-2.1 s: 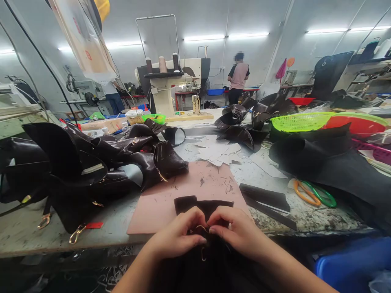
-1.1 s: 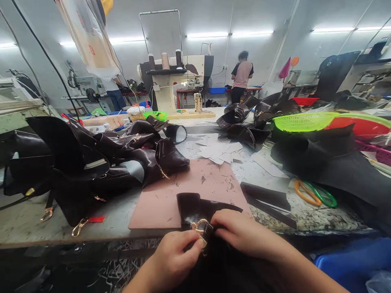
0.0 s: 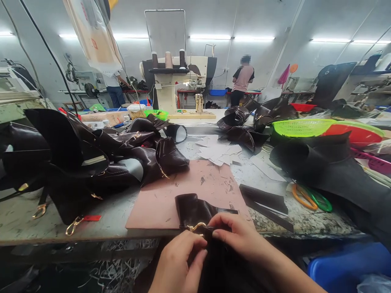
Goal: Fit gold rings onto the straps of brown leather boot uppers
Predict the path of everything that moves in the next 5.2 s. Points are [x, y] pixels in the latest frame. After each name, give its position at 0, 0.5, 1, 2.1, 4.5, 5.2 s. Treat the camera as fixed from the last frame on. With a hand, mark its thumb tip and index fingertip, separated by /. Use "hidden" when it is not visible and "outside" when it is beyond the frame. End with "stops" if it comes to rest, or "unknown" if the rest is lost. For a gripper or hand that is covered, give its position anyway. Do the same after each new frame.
brown leather boot upper: [206, 236] [208, 240] [208, 241] [206, 240] hidden [214, 196]
gold ring clasp: [197, 227] [198, 230] [196, 232] [193, 234] hidden hidden
long dark leather strip: hidden hidden hidden hidden [264, 191] [241, 244]
left hand: [201, 250]/[206, 249] [201, 254]/[212, 235] [204, 261]/[206, 254] [188, 260]/[184, 258] unknown
right hand: [214, 231]/[209, 230] [205, 241]/[202, 232] [211, 239]/[205, 233] [208, 245]/[195, 231] [254, 202]/[248, 197] [250, 251]/[250, 257]

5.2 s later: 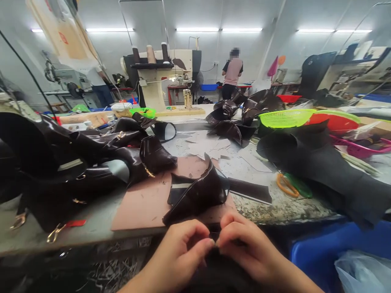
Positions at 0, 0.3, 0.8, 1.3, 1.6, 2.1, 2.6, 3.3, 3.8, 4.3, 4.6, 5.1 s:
brown leather boot upper: [199, 194] [199, 194] [199, 194] [199, 194] [199, 194] [201, 204] [202, 205] [200, 207] [199, 207] [199, 211] [198, 213] [207, 208]
long dark leather strip: [214, 242] [210, 237] [203, 244] [112, 213] [163, 211] [167, 226] [167, 228] [170, 233] [174, 234] [185, 230] [185, 232] [203, 227]
left hand: [213, 243]/[211, 249] [209, 237]/[199, 251] [202, 243]/[193, 252] [92, 226]/[90, 219] [148, 219]/[151, 213] [160, 232]/[167, 218] [157, 246]/[168, 221] [167, 242]/[170, 230] [170, 250]/[178, 248] [181, 248]/[179, 251] [184, 257]/[197, 240] [198, 246]/[207, 238]
right hand: [222, 247]/[222, 253] [219, 244]/[212, 255] [234, 239]/[237, 246] [212, 268]/[209, 274] [176, 216]/[176, 214] [175, 230]/[181, 232] [174, 230]/[180, 231] [178, 228]/[182, 230] [185, 230]/[186, 234] [196, 223]/[200, 228] [194, 225]/[197, 231] [218, 219]/[218, 208]

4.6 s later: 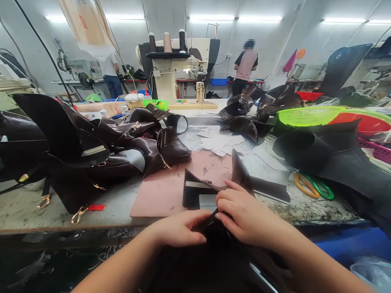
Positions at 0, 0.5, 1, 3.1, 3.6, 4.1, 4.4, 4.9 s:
brown leather boot upper: [220, 203] [230, 199] [231, 196] [233, 148] stops
long dark leather strip: [210, 220] [227, 217] hidden hidden hidden hidden hidden hidden
black fabric boot lining: [323, 159] [323, 159] [323, 159] [323, 159] [352, 173] [385, 204] [331, 208] [282, 192]
left hand: [210, 244]/[220, 229] [223, 235]/[232, 227] [243, 229]/[241, 223] unknown
right hand: [219, 214]/[221, 221] [243, 210]/[241, 200] [243, 215]/[239, 203] [364, 160]/[361, 156] [307, 187]/[311, 191] [381, 206]/outside outside [279, 207]/[272, 200]

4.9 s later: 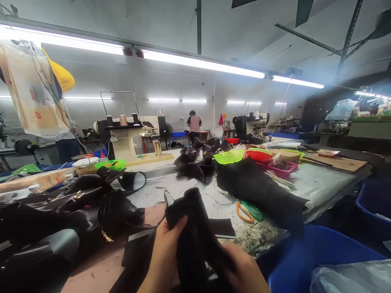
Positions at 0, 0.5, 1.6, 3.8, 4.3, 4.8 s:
brown leather boot upper: [147, 248] [147, 248] [147, 248] hidden hidden [135, 279]
black fabric boot lining: [199, 240] [218, 256] [207, 260] [204, 223] [192, 222] [180, 222]
left hand: [187, 213]/[185, 212] [217, 246]/[214, 239] [189, 239]/[182, 233] unknown
right hand: [216, 255]/[212, 249] [236, 257]/[221, 231] [202, 222]/[201, 221] [186, 214]/[186, 212] [145, 222]/[144, 213] [162, 243]/[148, 228]

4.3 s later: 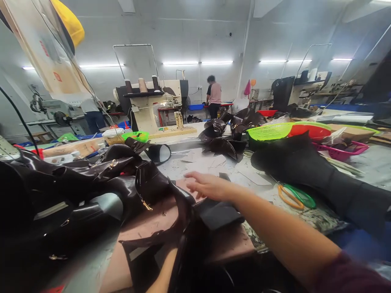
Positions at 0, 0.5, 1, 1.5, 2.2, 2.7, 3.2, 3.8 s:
brown leather boot upper: hidden [183, 253] [179, 250] outside outside outside outside outside
black fabric boot lining: [231, 199] [217, 199] [220, 204] [179, 220] [205, 216] [206, 221] [204, 219] [205, 215]
right hand: [185, 196]/[179, 185] [206, 220]/[188, 202] [205, 212]/[193, 197] [230, 219]/[225, 202] outside [250, 291]/outside [250, 261]/[246, 267] [254, 258]/[259, 266]

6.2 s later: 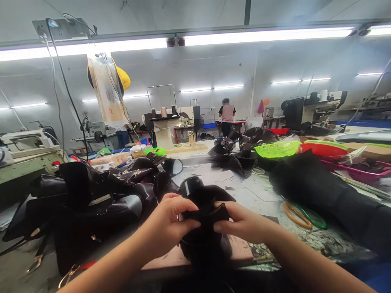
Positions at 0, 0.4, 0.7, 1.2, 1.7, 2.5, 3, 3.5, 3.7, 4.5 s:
brown leather boot upper: [206, 240] [209, 242] [209, 240] [220, 238] [240, 239] [257, 258] [260, 262] [261, 261] [274, 265] [247, 252]
black fabric boot lining: [209, 203] [210, 199] [210, 196] [221, 197] [249, 212] [265, 226] [274, 238] [280, 240] [274, 224] [259, 212]
left hand: [194, 222]/[198, 223] [204, 217]/[203, 225] [203, 212]/[202, 222] [212, 217]/[213, 225] [241, 227]/[239, 214] [252, 255]/[249, 252] [262, 249]/[254, 249] [264, 246]/[258, 247] [267, 243]/[257, 242] [247, 214]/[236, 210]
right hand: [215, 230]/[207, 226] [213, 229]/[208, 226] [209, 228]/[213, 212] [223, 222]/[233, 217] [268, 236]/[269, 235] [306, 259]/[307, 262] [305, 262]/[282, 252] [301, 262]/[296, 259] [289, 253]/[297, 253] [265, 229]/[276, 233]

